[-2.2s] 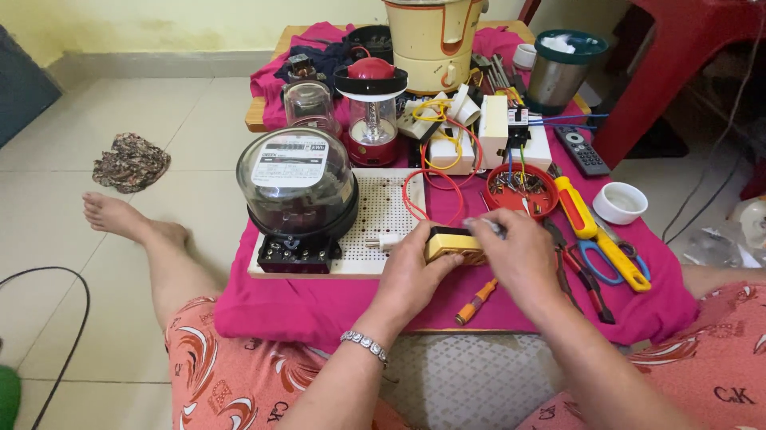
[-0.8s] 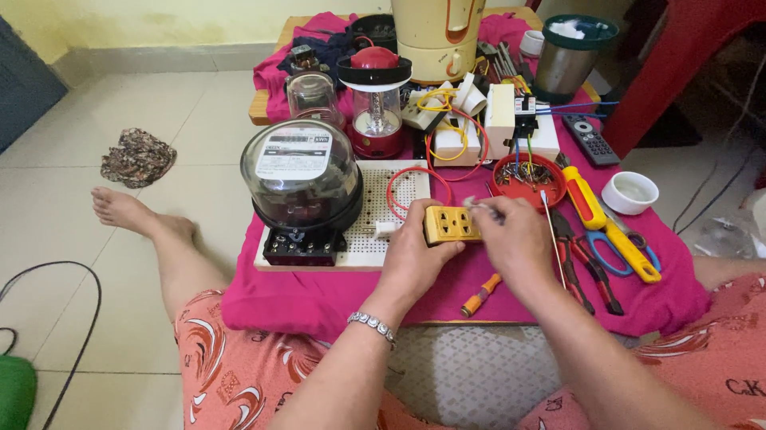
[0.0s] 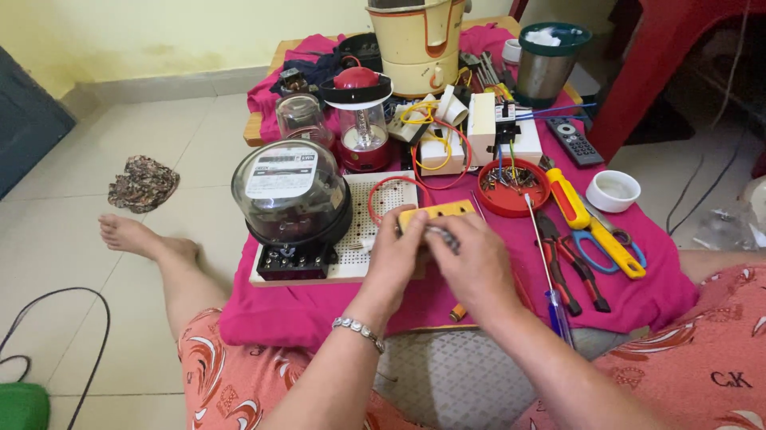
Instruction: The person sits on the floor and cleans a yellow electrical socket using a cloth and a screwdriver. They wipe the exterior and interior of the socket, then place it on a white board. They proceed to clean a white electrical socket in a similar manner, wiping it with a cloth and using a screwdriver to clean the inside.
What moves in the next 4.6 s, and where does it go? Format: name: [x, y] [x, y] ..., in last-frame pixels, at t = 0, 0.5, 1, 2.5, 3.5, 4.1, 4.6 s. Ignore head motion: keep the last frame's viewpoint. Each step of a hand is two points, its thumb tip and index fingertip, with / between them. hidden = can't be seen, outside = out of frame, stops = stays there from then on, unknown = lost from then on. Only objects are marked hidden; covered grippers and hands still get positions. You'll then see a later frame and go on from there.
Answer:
yellow electrical socket: [437, 216] [427, 206] [427, 175] [464, 232] [381, 229] stops
white electrical socket: [407, 124] [407, 124] [407, 124] [523, 119] [494, 210] [465, 233] [463, 231]
small grey cloth: [443, 236] [463, 202] [457, 219] [515, 164] [520, 273] [497, 213] [473, 208]
left hand: [425, 209]/[415, 206] [408, 201]/[395, 211] [434, 193]/[409, 171] [522, 280]/[513, 271] [470, 188]/[445, 199] [461, 233]/[448, 210] [478, 246]/[460, 207]
right hand: [432, 242]/[428, 227] [452, 213]/[461, 190] [456, 225]/[453, 201] [521, 129]/[532, 155] [513, 231]/[515, 229] [507, 213]/[495, 190] [470, 206]/[469, 192]

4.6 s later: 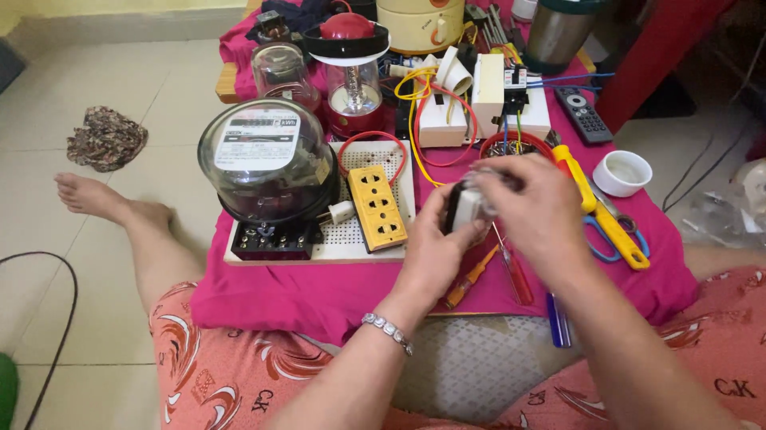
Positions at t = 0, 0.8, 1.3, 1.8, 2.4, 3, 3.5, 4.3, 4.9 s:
white electrical socket: [464, 210] [472, 209] [470, 209] [461, 213] [461, 216] [464, 217] [458, 219] [464, 195] [445, 203]
small grey cloth: [481, 186] [528, 177] [488, 185] [493, 206] [495, 189] [482, 211] [485, 194] [514, 189] [457, 196]
left hand: [483, 228]/[465, 185] [474, 235]/[462, 197] [460, 194]/[437, 183] [453, 191]/[436, 179] [457, 196]/[436, 180] [453, 207]/[445, 188] [459, 202]/[442, 184] [476, 217]/[447, 181] [455, 222]/[440, 188]
right hand: [478, 184]/[478, 168] [545, 161]/[537, 156] [490, 189]/[494, 169] [479, 214]/[478, 191] [489, 198]/[494, 177] [476, 220]/[476, 201] [491, 211]/[488, 200] [521, 178]/[516, 161] [452, 202]/[449, 184]

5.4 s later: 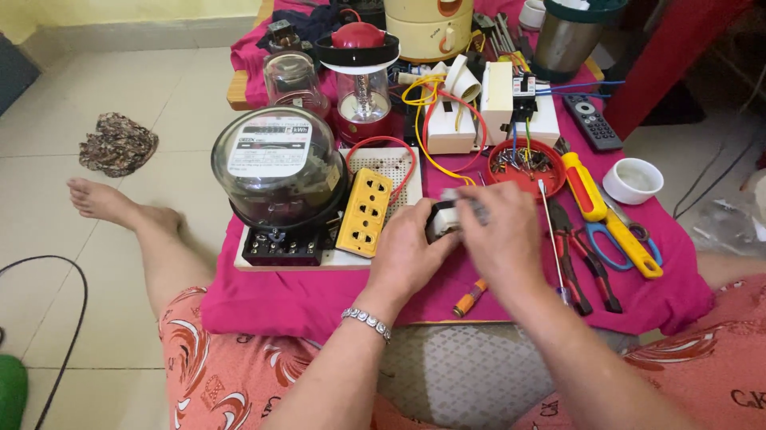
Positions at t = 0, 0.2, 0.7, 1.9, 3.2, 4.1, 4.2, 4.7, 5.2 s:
white electrical socket: [448, 220] [449, 221] [444, 226] [450, 223] [436, 227] [465, 219] [464, 220] [465, 220] [479, 211]
small grey cloth: [464, 203] [466, 205] [451, 216] [474, 217] [444, 212] [512, 204] [504, 208] [497, 206] [524, 189]
left hand: [461, 239]/[440, 220] [460, 240]/[439, 223] [458, 244]/[437, 230] [458, 241]/[439, 228] [448, 241]/[435, 227] [457, 242]/[438, 224] [458, 243]/[437, 226] [459, 243]/[440, 222] [479, 241]/[465, 191]
right hand: [462, 208]/[458, 194] [459, 208]/[455, 195] [453, 222]/[445, 209] [462, 223]/[462, 205] [436, 218]/[436, 201] [501, 208]/[498, 197] [490, 211]/[486, 201] [486, 211]/[479, 201] [507, 196]/[521, 173]

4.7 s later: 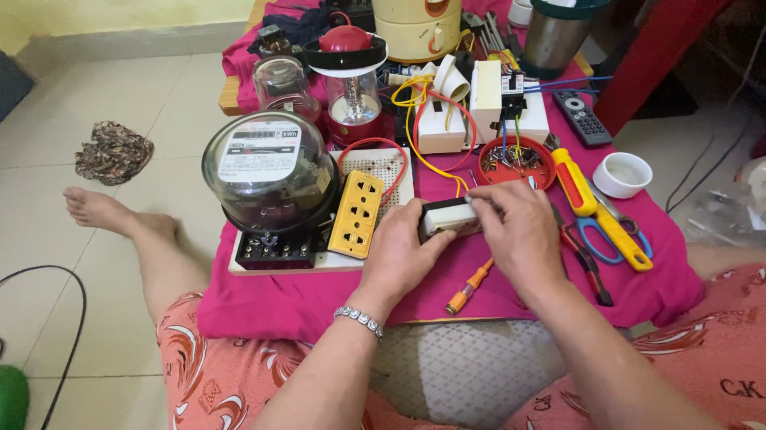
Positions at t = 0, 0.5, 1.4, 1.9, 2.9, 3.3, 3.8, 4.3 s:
white electrical socket: [455, 217] [468, 208] [453, 208] [452, 206] [457, 205] [457, 205] [457, 206] [446, 209]
small grey cloth: [486, 203] [513, 185] [474, 208] [480, 208] [483, 225] [470, 229] [478, 229] [471, 191]
left hand: [450, 240]/[431, 220] [469, 237]/[455, 188] [458, 239]/[440, 191] stops
right hand: [476, 208]/[469, 198] [497, 192]/[510, 169] [460, 214]/[457, 199] [463, 211]/[463, 202] [463, 231]/[464, 223] [458, 228]/[460, 225] [471, 226]/[473, 222] [456, 197]/[458, 192]

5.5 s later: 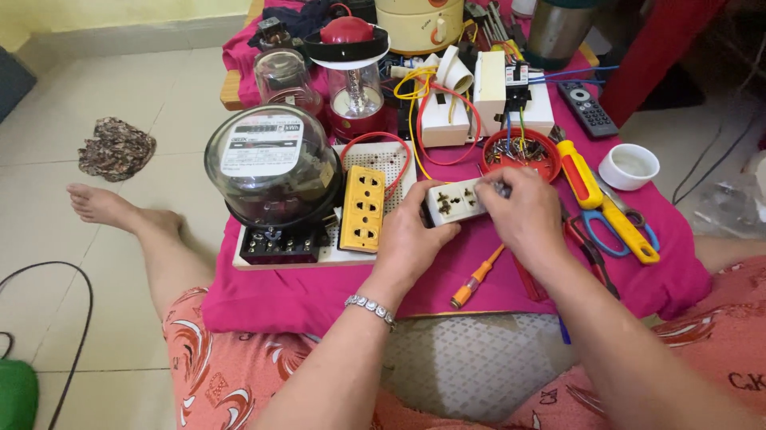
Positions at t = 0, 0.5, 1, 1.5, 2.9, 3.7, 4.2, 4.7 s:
white electrical socket: [458, 202] [463, 201] [464, 201] [464, 201] [457, 202] [453, 203] [442, 208] [441, 208]
small grey cloth: [496, 188] [518, 203] [494, 182] [501, 180] [478, 183] [461, 206] [453, 191] [453, 190]
right hand: [482, 191]/[484, 185] [509, 204]/[513, 198] [497, 175]/[496, 167] [497, 182]/[495, 172] [471, 189]/[471, 176] [465, 227]/[461, 200] [444, 198]/[441, 185] [446, 200]/[445, 188]

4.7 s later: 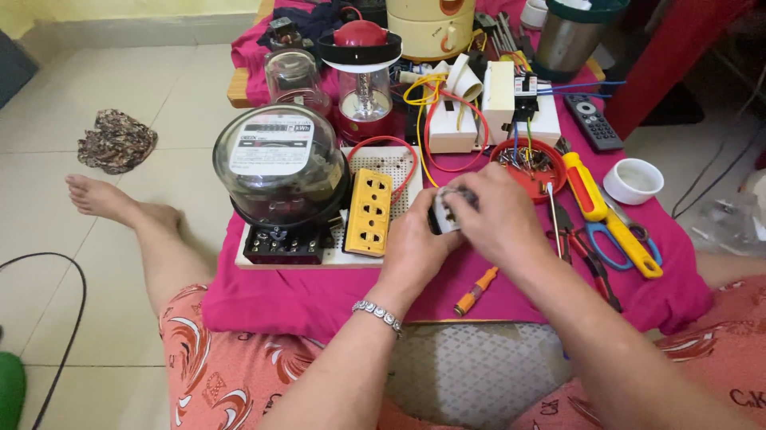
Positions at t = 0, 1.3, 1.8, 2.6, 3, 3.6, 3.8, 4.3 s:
white electrical socket: [448, 213] [466, 207] [479, 224] [458, 199] [461, 202] [463, 204] [447, 200] [462, 208]
small grey cloth: [460, 195] [486, 190] [503, 192] [477, 198] [494, 183] [486, 183] [442, 207] [477, 181]
left hand: [465, 234]/[446, 197] [465, 236]/[445, 195] [493, 231]/[464, 191] [467, 212]/[451, 195] [472, 217]/[453, 199] [476, 228]/[456, 205] [460, 220]/[456, 209] [476, 229]/[457, 208]
right hand: [452, 204]/[451, 192] [486, 191]/[489, 185] [514, 183]/[511, 181] [464, 201]/[468, 186] [487, 182]/[486, 174] [483, 188]/[484, 182] [440, 220]/[440, 214] [487, 175]/[485, 161]

